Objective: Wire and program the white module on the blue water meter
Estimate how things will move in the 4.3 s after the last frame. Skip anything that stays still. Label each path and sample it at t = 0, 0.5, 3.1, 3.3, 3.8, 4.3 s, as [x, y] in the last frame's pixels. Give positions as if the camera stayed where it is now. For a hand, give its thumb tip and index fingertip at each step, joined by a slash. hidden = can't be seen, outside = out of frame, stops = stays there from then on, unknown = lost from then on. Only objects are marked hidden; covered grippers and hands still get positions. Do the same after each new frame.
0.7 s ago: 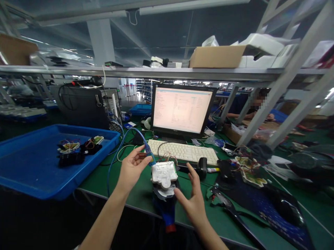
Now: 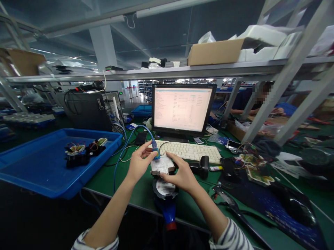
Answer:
blue programming cable: [154, 145] [157, 147] [152, 143] [151, 144] [150, 144] [130, 158]
left hand: [157, 152]/[153, 141] [158, 154]/[155, 143] [155, 161]/[154, 151] [156, 161]/[154, 150] [155, 161]/[154, 151] [137, 166]/[135, 157]

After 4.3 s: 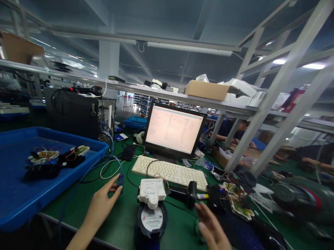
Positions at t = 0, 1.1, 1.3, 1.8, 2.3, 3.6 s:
blue water meter: [151, 222] [132, 232] [128, 221] [129, 219] [127, 220] [129, 211]
blue programming cable: [121, 180] [139, 203] stops
white module with black base: [152, 191] [172, 221] [185, 218] stops
green and black cutter pliers: [200, 229] [200, 229] [200, 229] outside outside outside
left hand: [121, 187]/[119, 175] [133, 230]/[126, 212] [137, 231]/[125, 201] [136, 234]/[128, 192] [135, 238]/[125, 192] [141, 220]/[138, 192]

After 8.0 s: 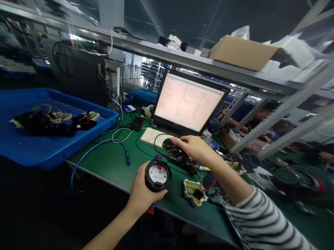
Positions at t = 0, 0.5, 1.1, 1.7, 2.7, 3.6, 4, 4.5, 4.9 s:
white module with black base and red wires: [195, 192] [191, 191] [190, 191] [193, 191] [193, 191] [193, 190] [193, 190] [195, 186] [224, 185]
green and black cutter pliers: [222, 205] [222, 205] [222, 205] [222, 205] [209, 133] [233, 186] [240, 202] [245, 207] [253, 215]
left hand: [163, 188]/[151, 163] [163, 191]/[150, 163] [163, 192]/[150, 163] [164, 166]/[154, 146] [163, 169]/[154, 148] [162, 168]/[154, 148] [162, 166]/[154, 147] [163, 164]/[153, 145] [173, 150]/[174, 144]
right hand: [172, 138]/[179, 150] [153, 145]/[166, 149] [148, 150]/[163, 153] [227, 189]/[234, 196] [190, 148]/[186, 149] unknown

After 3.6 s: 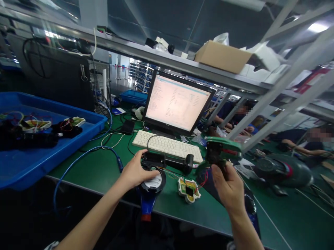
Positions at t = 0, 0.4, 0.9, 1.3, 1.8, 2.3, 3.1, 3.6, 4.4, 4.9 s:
white module with black base and red wires: [188, 190] [188, 189] [190, 186] [216, 182] [211, 188] [194, 194] [176, 189] [172, 184] [171, 152] [156, 154]
green and black cutter pliers: [224, 182] [230, 195] [229, 197] stops
left hand: [157, 171]/[147, 152] [157, 170]/[147, 151] [158, 168]/[146, 148] [167, 153]/[167, 146] [201, 163]/[199, 163] [167, 145]/[167, 147] [155, 152]/[157, 153] [154, 158]/[154, 157] [148, 148]/[147, 139] [146, 156]/[141, 147]

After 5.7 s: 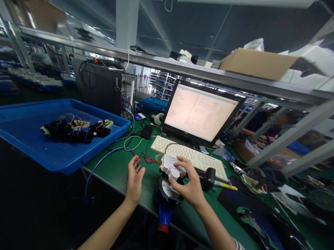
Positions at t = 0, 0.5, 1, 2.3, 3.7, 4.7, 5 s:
blue programming cable: [136, 160] [141, 168] [142, 167] [140, 168] [139, 164] stops
left hand: [142, 166]/[137, 157] [144, 175]/[139, 164] [142, 175]/[137, 166] [142, 175]/[137, 166] [157, 166]/[155, 175] [163, 169]/[157, 179] [163, 169]/[157, 179]
right hand: [173, 178]/[175, 165] [174, 178]/[175, 167] [174, 178]/[175, 167] [173, 178]/[174, 167] [180, 180]/[181, 189] [231, 179]/[229, 173] [219, 181]/[216, 178]

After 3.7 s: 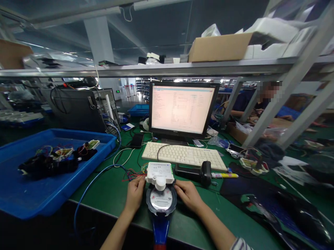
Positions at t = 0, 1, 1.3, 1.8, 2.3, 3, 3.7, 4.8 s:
small metal part with green wire: hidden [217, 173] [215, 173] [219, 175] outside outside outside outside
left hand: [146, 177]/[146, 187] [151, 179]/[150, 191] [152, 179]/[150, 191] [150, 178]/[151, 182] outside outside outside outside
right hand: [174, 185]/[178, 195] [226, 168]/[224, 162] [217, 173]/[214, 170] [226, 163]/[228, 165] outside outside outside outside

